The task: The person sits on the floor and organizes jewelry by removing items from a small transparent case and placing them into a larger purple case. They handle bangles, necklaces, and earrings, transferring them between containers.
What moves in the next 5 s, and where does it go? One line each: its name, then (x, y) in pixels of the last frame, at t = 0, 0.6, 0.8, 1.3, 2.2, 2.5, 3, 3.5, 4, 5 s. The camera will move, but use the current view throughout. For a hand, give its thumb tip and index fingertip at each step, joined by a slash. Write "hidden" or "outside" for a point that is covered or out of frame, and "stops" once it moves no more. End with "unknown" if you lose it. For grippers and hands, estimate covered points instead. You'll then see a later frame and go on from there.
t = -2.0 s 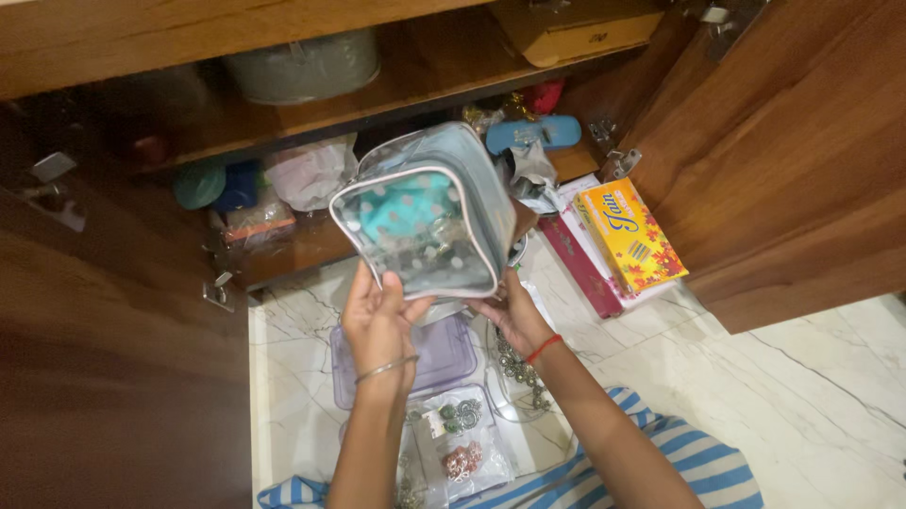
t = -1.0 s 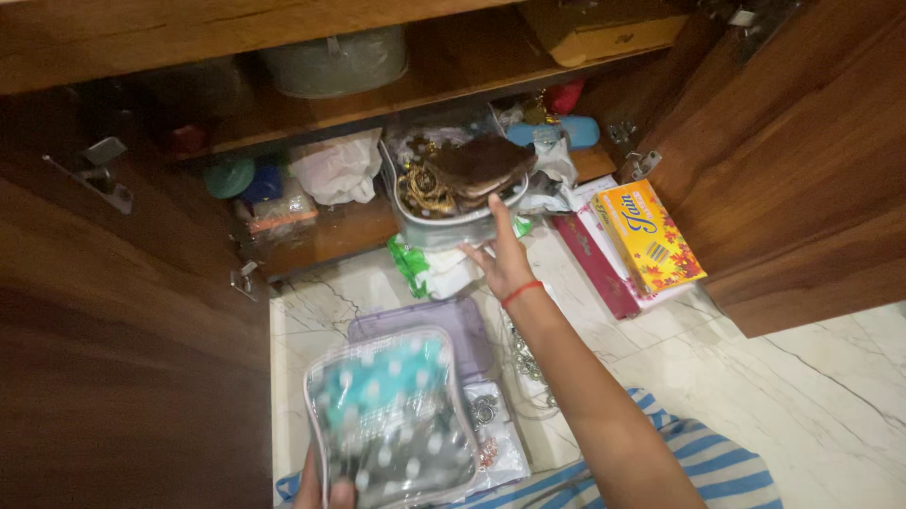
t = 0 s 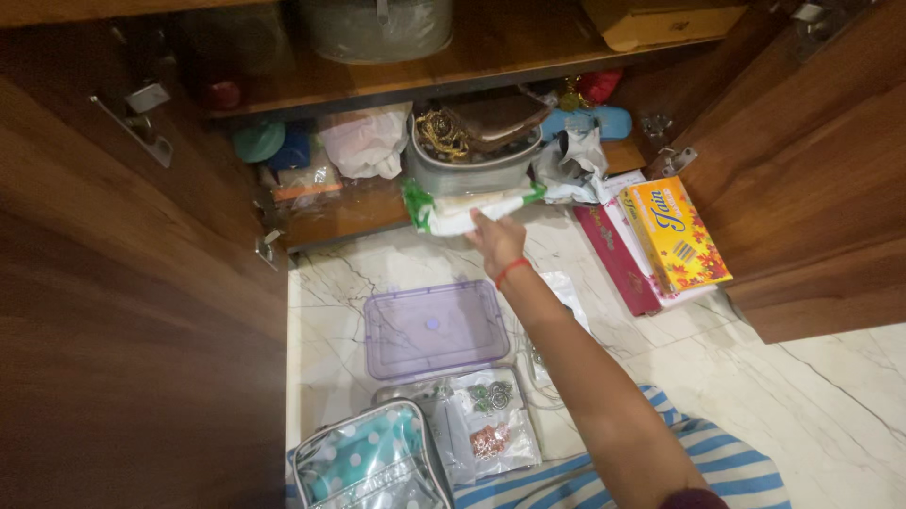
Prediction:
clear polka-dot zip case: (368, 461) (345, 465) (342, 471) (325, 477) (424, 386) (440, 394) (442, 397) (433, 391) (454, 444) (462, 467)
silver necklaces on white packet: (552, 325) (535, 310) (544, 299) (594, 300) stops
purple plastic hinged case: (444, 376) (444, 376) (444, 376) (435, 359) (503, 260) stops
turquoise cloth pouch: (361, 450) (335, 444) (329, 446) (315, 437) (406, 367) (421, 377) (427, 376) (422, 369) (468, 421) (478, 451)
left hand: (293, 479)/(293, 456) (292, 486)/(294, 465) (295, 489)/(297, 464) outside/(269, 492) (424, 451)/(397, 431) (418, 432)/(384, 403) (408, 423)/(384, 397) (412, 439)/(387, 403) (392, 417)/(404, 399) (428, 414)/(429, 406)
right hand: (475, 208)/(483, 216) (519, 343)/(530, 302) (525, 343)/(524, 307) (512, 379)/(511, 374) (521, 381)/(518, 366) (491, 408)/(500, 379) (492, 432)/(504, 421) (484, 429)/(497, 406) (484, 402)/(468, 375) (522, 433)/(512, 416)

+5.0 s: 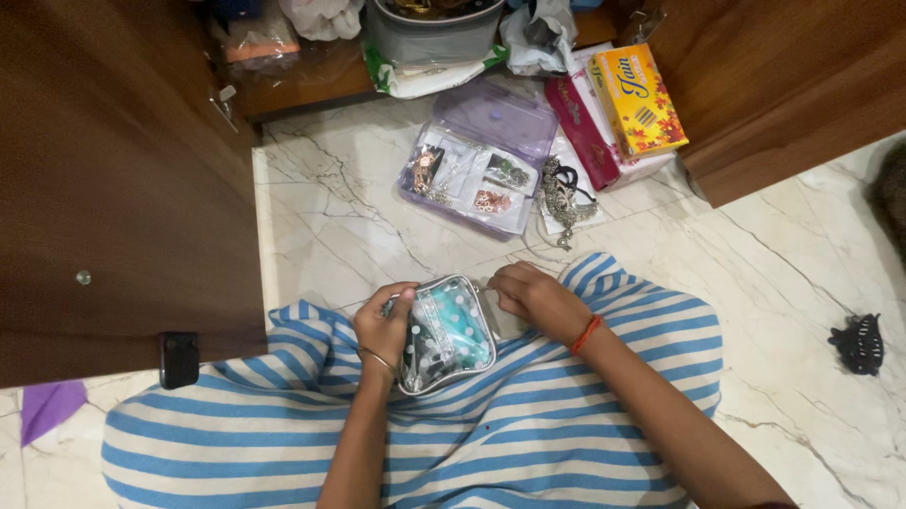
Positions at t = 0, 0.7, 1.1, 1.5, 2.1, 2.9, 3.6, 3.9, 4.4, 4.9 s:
clear polka-dot zip case: (444, 334) (460, 327) (445, 299) (423, 300) (454, 288) (434, 312) (432, 305) (443, 313) stops
green and silver bangle stack: hidden hidden hidden hidden hidden (453, 320) (464, 325) (525, 269) (503, 265) (503, 265)
turquoise cloth pouch: (459, 322) (466, 323) (455, 311) (385, 292) (440, 265) (420, 300) (433, 294) (437, 300) (371, 279) (401, 309)
left hand: (412, 292)/(412, 287) (437, 268)/(429, 249) (486, 345)/(455, 266) (401, 362)/(441, 315) (440, 334)/(461, 304) (358, 254)/(349, 233) (428, 330)/(412, 302) (437, 324)/(419, 306) (340, 299)/(355, 289) (404, 334)/(401, 304)
right hand: (499, 300)/(490, 286) (489, 266)/(482, 266) (496, 303)/(489, 299) (479, 284)/(471, 281) (511, 308)/(507, 307) (468, 253)/(469, 238) (475, 332)/(463, 303) (541, 271)/(546, 266) (541, 276)/(543, 260) (423, 361)/(433, 287)

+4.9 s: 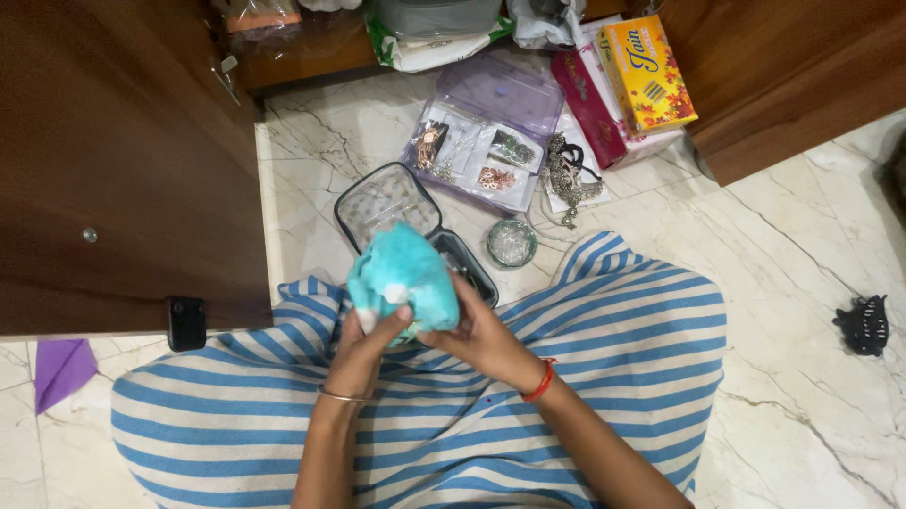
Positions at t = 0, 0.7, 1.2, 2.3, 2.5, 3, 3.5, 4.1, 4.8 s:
clear polka-dot zip case: (453, 271) (453, 271) (453, 271) (415, 278) (420, 276) (420, 278) (416, 280) (423, 277) (435, 288)
turquoise cloth pouch: (403, 283) (411, 333) (294, 273) (289, 280) stops
bunch of teal bangles: (426, 285) (426, 285) (426, 285) (407, 293) (400, 293) (405, 285) (422, 274) (486, 250) (426, 280)
left hand: (405, 306)/(403, 279) (427, 354)/(394, 285) (314, 288)/(301, 263) (382, 294)/(373, 277) (379, 292)/(373, 278) (377, 291)/(370, 273) (373, 294)/(365, 265) (483, 317)/(457, 321) (429, 288)/(434, 278)
right hand: (425, 334)/(435, 262) (421, 337)/(414, 319) (475, 337)/(454, 313) (443, 317)/(426, 285) (421, 333)/(411, 284) (422, 310)/(419, 295) (435, 290)/(437, 267) (502, 271)/(509, 221) (457, 313)/(459, 254)

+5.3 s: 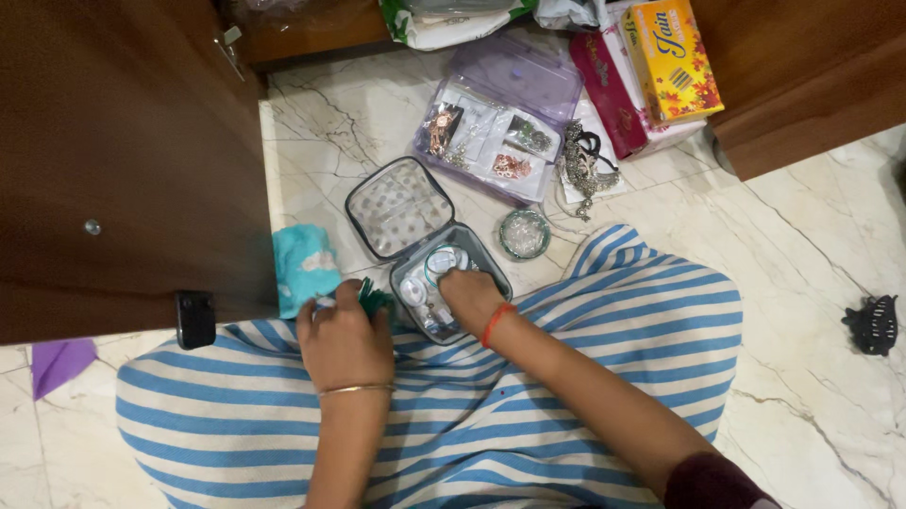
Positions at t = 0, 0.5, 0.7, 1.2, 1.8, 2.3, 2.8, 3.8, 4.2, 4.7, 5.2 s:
bunch of teal bangles: (374, 301) (412, 317) (409, 302) (433, 297) (305, 172) (288, 182) (344, 188) (343, 233) (285, 148) (281, 172) (293, 186)
left hand: (385, 313)/(355, 285) (387, 300)/(393, 264) (411, 311)/(403, 261) (439, 298)/(419, 257) (325, 206)/(316, 143) (316, 213)/(302, 166) (346, 221)/(343, 180) (355, 233)/(334, 199) (321, 167)/(321, 153) (306, 206)/(291, 159) (458, 294)/(478, 274)
right hand: (454, 297)/(450, 293) (444, 303)/(451, 296) (455, 298)/(466, 292) (465, 330)/(461, 310) (549, 300)/(542, 289) (544, 286)/(537, 274) (544, 288)/(535, 277) (510, 237)/(497, 222) (520, 258)/(509, 252) (556, 243)/(557, 231) (571, 251)/(565, 243)

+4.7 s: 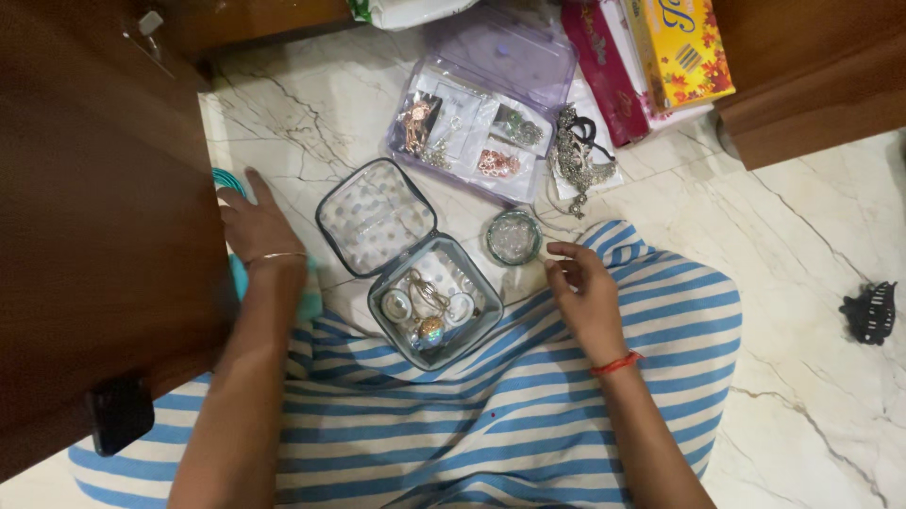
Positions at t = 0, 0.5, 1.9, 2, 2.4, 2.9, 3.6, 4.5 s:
bunch of teal bangles: (229, 188) (248, 216) stops
left hand: (265, 223)/(241, 169) (442, 319)/(464, 294) (452, 305)/(463, 284) (443, 308)/(455, 287) (448, 312)/(446, 277) (428, 292)/(423, 295) (447, 270)/(448, 260) (431, 326)/(414, 298)
right hand: (550, 264)/(552, 248) (567, 272)/(560, 262) (553, 282)/(546, 271) (558, 280)/(550, 269) (560, 279)/(553, 268) (564, 280)/(557, 269) (560, 283)/(552, 272) (535, 249)/(540, 241)

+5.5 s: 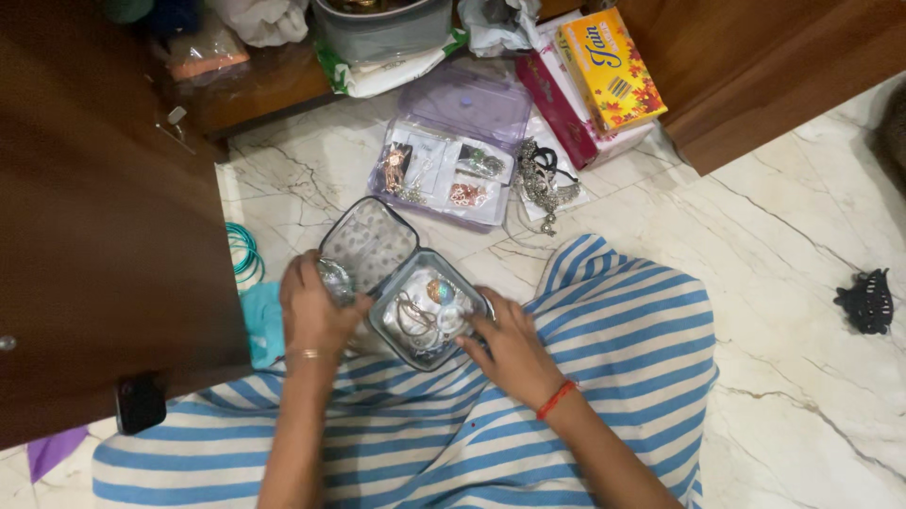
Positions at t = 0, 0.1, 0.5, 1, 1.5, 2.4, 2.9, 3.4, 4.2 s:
clear polka-dot zip case: (428, 308) (431, 314) (432, 317) (380, 330) stops
green and silver bangle stack: (333, 280) (320, 268) (263, 225) (245, 247) stops
clear packet of rose-gold jewelry: (396, 167) (396, 167) (396, 167) (387, 169) (413, 263) (363, 346) (339, 358) (351, 355) (321, 347)
white card packet of silver earrings: (426, 173) (426, 173) (426, 173) (426, 173) (426, 173) (423, 168) (433, 294) (424, 333) (409, 359)
left hand: (363, 296)/(313, 250) (340, 288)/(303, 239) (289, 261)/(282, 213) (377, 348)/(346, 322) (357, 336)/(323, 312) (338, 338)/(348, 338) (347, 342)/(341, 339) (373, 346)/(356, 340) (378, 339)/(359, 315)
right hand: (460, 342)/(463, 314) (460, 352)/(467, 337) (466, 367)/(469, 334) (408, 181)/(419, 179) (444, 271)/(445, 258) (437, 184)/(457, 178) (467, 294)/(469, 290) (450, 317)/(453, 302) (443, 355)/(455, 307)

